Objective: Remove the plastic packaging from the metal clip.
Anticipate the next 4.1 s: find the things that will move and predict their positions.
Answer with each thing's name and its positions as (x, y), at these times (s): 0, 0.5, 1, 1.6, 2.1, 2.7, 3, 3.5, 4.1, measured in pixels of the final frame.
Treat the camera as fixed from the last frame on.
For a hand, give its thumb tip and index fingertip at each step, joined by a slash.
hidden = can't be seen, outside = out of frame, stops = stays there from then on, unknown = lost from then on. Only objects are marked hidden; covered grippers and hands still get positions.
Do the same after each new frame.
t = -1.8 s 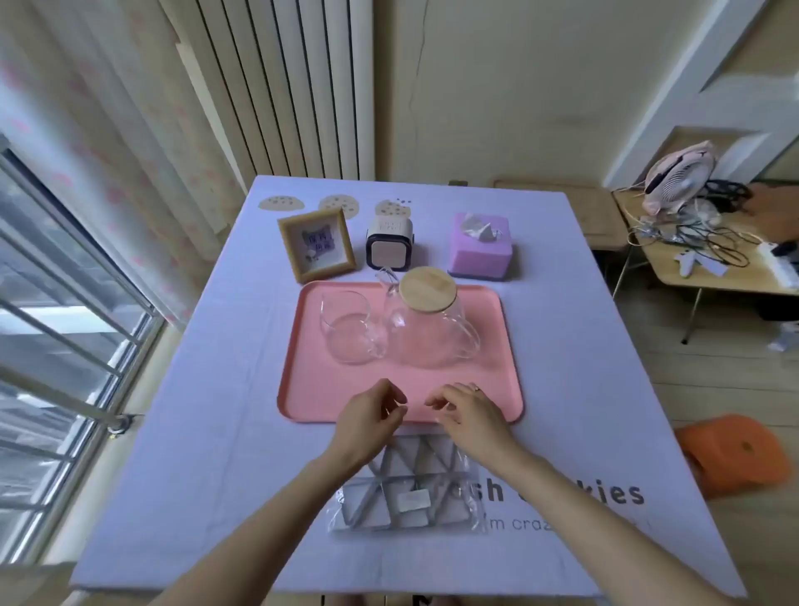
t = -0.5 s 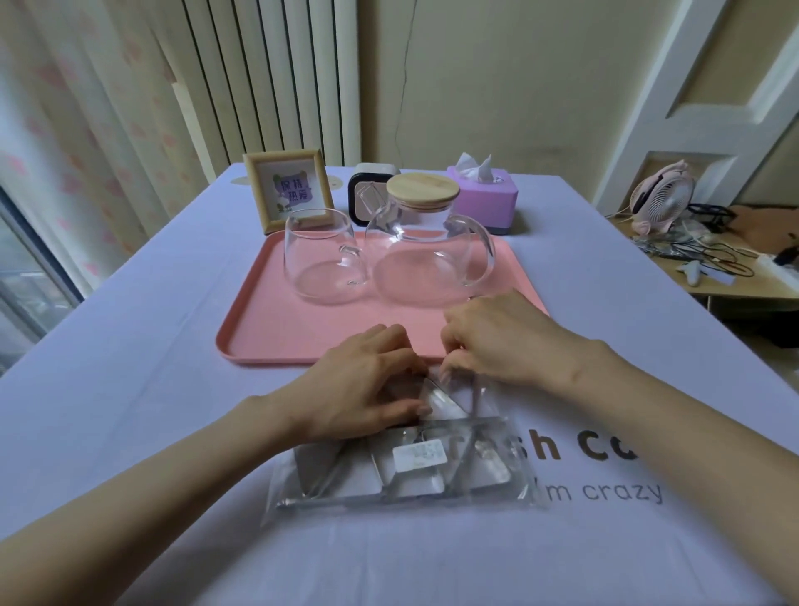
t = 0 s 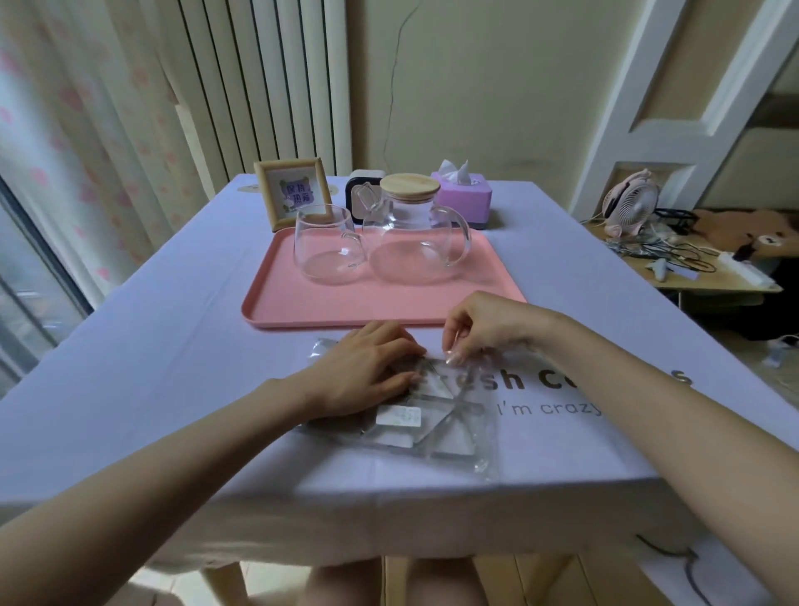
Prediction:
clear plastic outer bag: (402, 406) (402, 411) (402, 409) (400, 409) (401, 396) (389, 392) (384, 386) (392, 378) (385, 374)
clear plastic sleeve: (424, 380) (427, 381) (431, 382) (429, 382) (422, 368) (400, 361) (377, 358) (381, 348) (381, 347)
clear plastic sleeve: (399, 427) (398, 434) (399, 432) (395, 432) (394, 418) (393, 410) (372, 405) (376, 400) (373, 394)
bunch of metal clips: (424, 380) (427, 381) (431, 382) (429, 382) (422, 368) (400, 361) (377, 358) (381, 348) (381, 347)
bunch of metal clips: (399, 427) (398, 434) (399, 432) (395, 432) (394, 418) (393, 410) (372, 405) (376, 400) (373, 394)
left hand: (421, 375)/(422, 355) (418, 371)/(420, 358) (421, 371)/(423, 356) (419, 370)/(424, 355) (406, 359)/(412, 340) (375, 443)/(387, 344) (312, 338)/(280, 329) (304, 335)/(298, 347) (311, 335)/(296, 345)
right hand: (448, 367)/(448, 354) (457, 352)/(460, 350) (446, 356)/(455, 355) (458, 334)/(464, 342) (470, 326)/(500, 355) (474, 378)/(480, 368) (503, 372)/(497, 371) (484, 377)/(477, 367) (459, 382)/(474, 371)

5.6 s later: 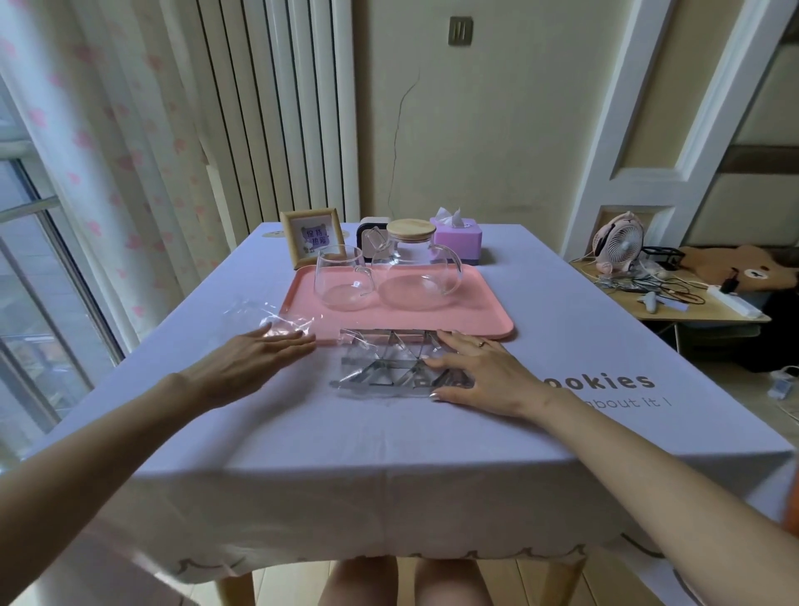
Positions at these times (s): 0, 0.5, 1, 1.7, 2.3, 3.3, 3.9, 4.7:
clear plastic outer bag: (265, 327) (235, 318) (391, 329) (518, 297) (528, 307) stops
clear plastic sleeve: (397, 377) (393, 379) (398, 379) (412, 377) (394, 378) (409, 376) (388, 374) (377, 345)
bunch of metal clips: (397, 377) (393, 379) (398, 379) (412, 377) (394, 378) (393, 376) (382, 374) (374, 345)
left hand: (278, 349)/(310, 338) (179, 322)/(195, 310) (367, 327)/(375, 290) (396, 397)/(399, 348) (344, 369)/(332, 361) (376, 397)/(373, 356) (366, 393)/(367, 349) (315, 318)/(312, 319)
right hand: (431, 393)/(422, 356) (432, 396)/(421, 361) (438, 326)/(429, 322) (500, 357)/(505, 329) (439, 378)/(439, 358) (447, 327)/(457, 348) (444, 368)/(439, 343) (438, 351)/(436, 339)

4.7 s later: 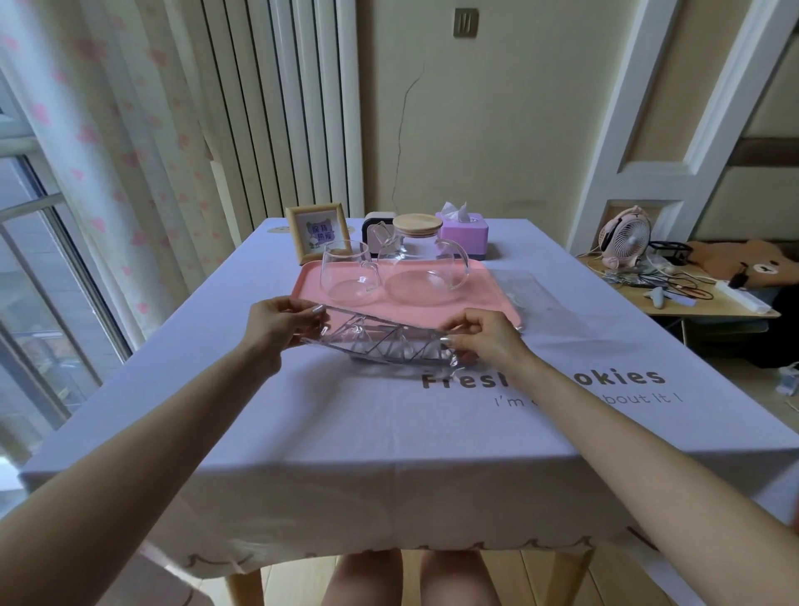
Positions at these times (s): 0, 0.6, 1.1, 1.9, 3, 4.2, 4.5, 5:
clear plastic sleeve: (410, 339) (410, 339) (410, 344) (391, 317) (388, 322) (373, 319) (385, 303) (402, 296)
clear plastic sleeve: (385, 340) (374, 337) (363, 381) stops
bunch of metal clips: (410, 339) (410, 339) (410, 344) (391, 317) (381, 322) (370, 319) (384, 306) (405, 304)
bunch of metal clips: (381, 340) (367, 334) (365, 381) (372, 380) stops
left hand: (321, 313)/(319, 314) (289, 287)/(287, 292) (318, 341)/(289, 352) (348, 299)/(345, 295) (346, 323)/(321, 295) (317, 267)/(314, 272) (344, 248)/(344, 249) (395, 266)/(377, 256)
right hand: (445, 346)/(443, 334) (460, 354)/(435, 342) (477, 333)/(473, 331) (438, 311)/(439, 308) (482, 309)/(476, 308) (448, 346)/(446, 349) (412, 309)/(408, 287) (390, 241)/(390, 233)

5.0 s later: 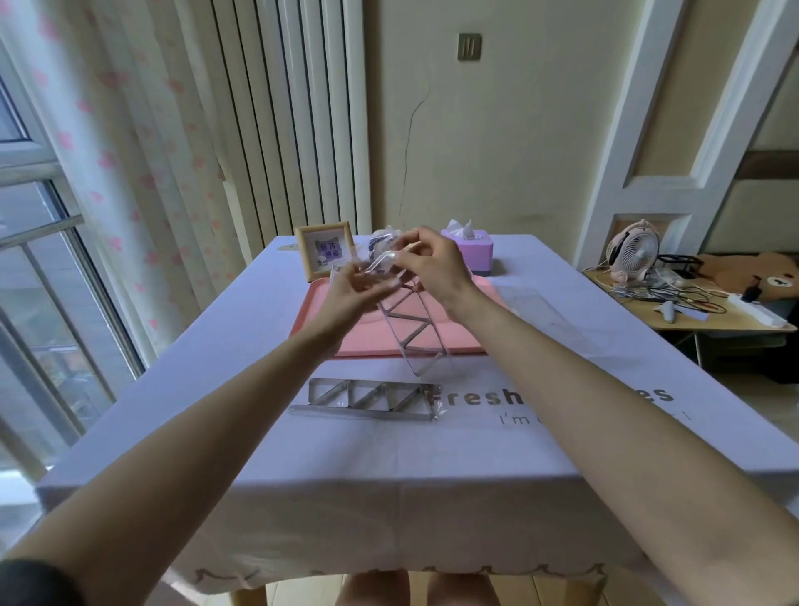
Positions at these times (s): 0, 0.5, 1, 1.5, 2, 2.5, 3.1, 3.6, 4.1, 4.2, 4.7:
clear plastic sleeve: (407, 315) (405, 285) (400, 267) (408, 225) (413, 207) (410, 208) (437, 188) (516, 240) (553, 315) stops
bunch of metal clips: (409, 322) (406, 298) (406, 317) (406, 318) (412, 320) (402, 336) (398, 362) stops
left hand: (400, 285)/(383, 274) (407, 340)/(395, 335) (410, 338)/(410, 330) (412, 315)/(407, 312) (417, 310)/(413, 310) (401, 322)/(403, 322) (403, 312)/(395, 307) (365, 345)/(374, 332) (413, 388)/(416, 337) (412, 389)/(417, 347) (398, 358)/(388, 331)
right hand: (395, 261)/(395, 253) (417, 222)/(420, 222) (395, 237)/(398, 234) (405, 250)/(410, 251) (412, 227)/(415, 235) (408, 243)/(415, 248) (429, 230)/(430, 239) (512, 268)/(514, 252) (560, 303)/(577, 301) (556, 297)/(574, 287) (484, 323)/(477, 319)

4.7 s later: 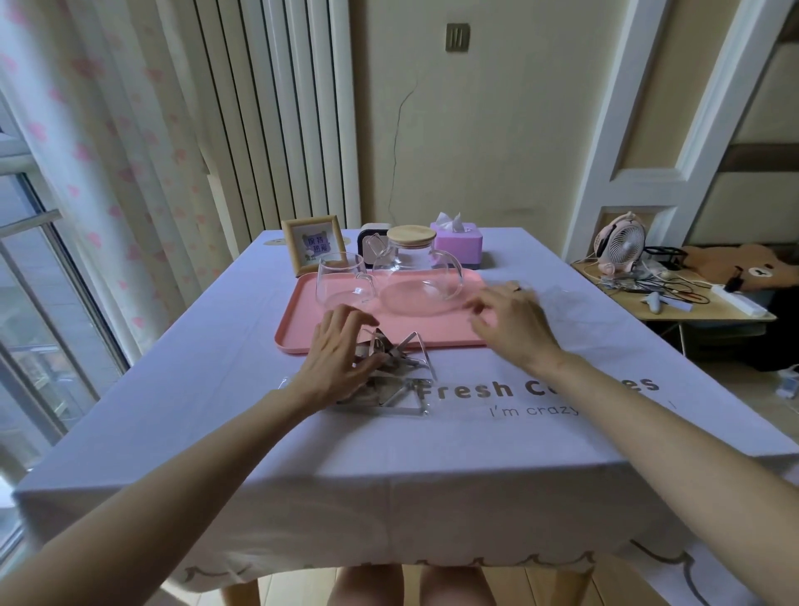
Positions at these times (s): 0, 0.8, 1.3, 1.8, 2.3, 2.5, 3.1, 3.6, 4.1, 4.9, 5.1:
clear plastic sleeve: (362, 395) (372, 406) (380, 327) (398, 289) (387, 294) (358, 283) (308, 291) (299, 279) (288, 266) (292, 226) (290, 225)
bunch of metal clips: (365, 395) (372, 407) (380, 328) (398, 289) (387, 294) (358, 286) (309, 294) (302, 292) (293, 306) (298, 310) (297, 312)
left hand: (387, 353)/(376, 326) (394, 427)/(383, 376) (323, 319)/(328, 324) (398, 295)/(401, 292) (378, 315)/(381, 288) (353, 298)/(350, 281) (311, 361)/(304, 350) (304, 360)/(294, 355) (312, 364)/(304, 348) (311, 313)/(310, 317) (308, 298)/(307, 304)
right hand: (473, 316)/(466, 312) (406, 398)/(420, 398) (438, 340)/(445, 338) (430, 325)/(432, 318) (397, 242)/(401, 256) (380, 221)/(389, 228) (313, 226)/(314, 224) (305, 215)/(308, 210) (288, 185)/(291, 187) (305, 189)/(312, 199) (298, 228)/(307, 229)

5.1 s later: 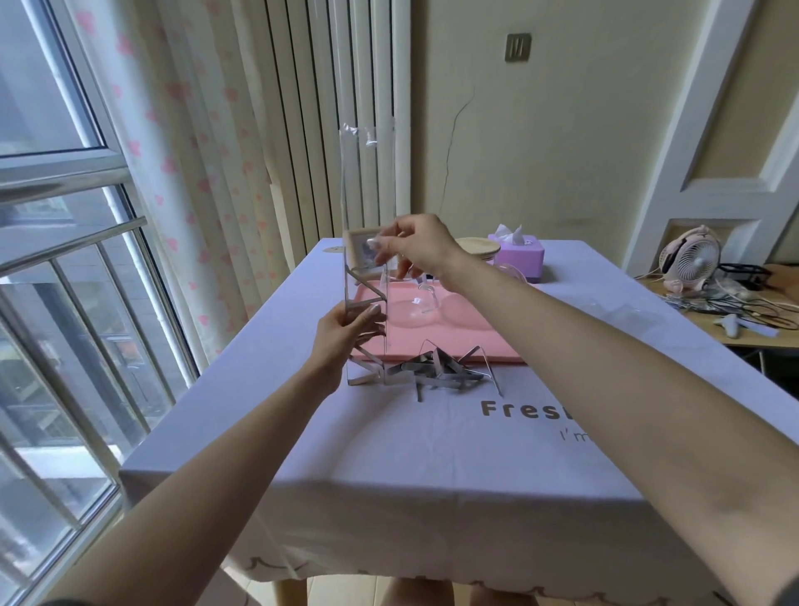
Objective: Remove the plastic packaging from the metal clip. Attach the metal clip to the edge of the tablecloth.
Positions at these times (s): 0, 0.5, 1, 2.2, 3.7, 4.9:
clear plastic sleeve: (367, 237) (389, 159) (436, 206) (579, 290) (599, 326) (599, 326)
bunch of metal clips: (441, 371) (441, 371) (441, 371) (458, 375) (427, 376) (427, 376)
bunch of metal clips: (367, 321) (378, 329) (396, 365) (379, 368) (374, 376) (374, 376)
metal tablecloth clip: hidden hidden hidden hidden (496, 342) (505, 440)
left hand: (377, 308)/(376, 313) (380, 291)/(379, 297) (378, 312)/(369, 304) (439, 375)/(435, 355) (490, 442)/(511, 405) (499, 498)/(487, 444)
right hand: (374, 241)/(382, 242) (389, 210)/(392, 216) (422, 249)/(421, 256) (602, 304)/(601, 300) (516, 338)/(496, 329) (495, 471)/(518, 439)

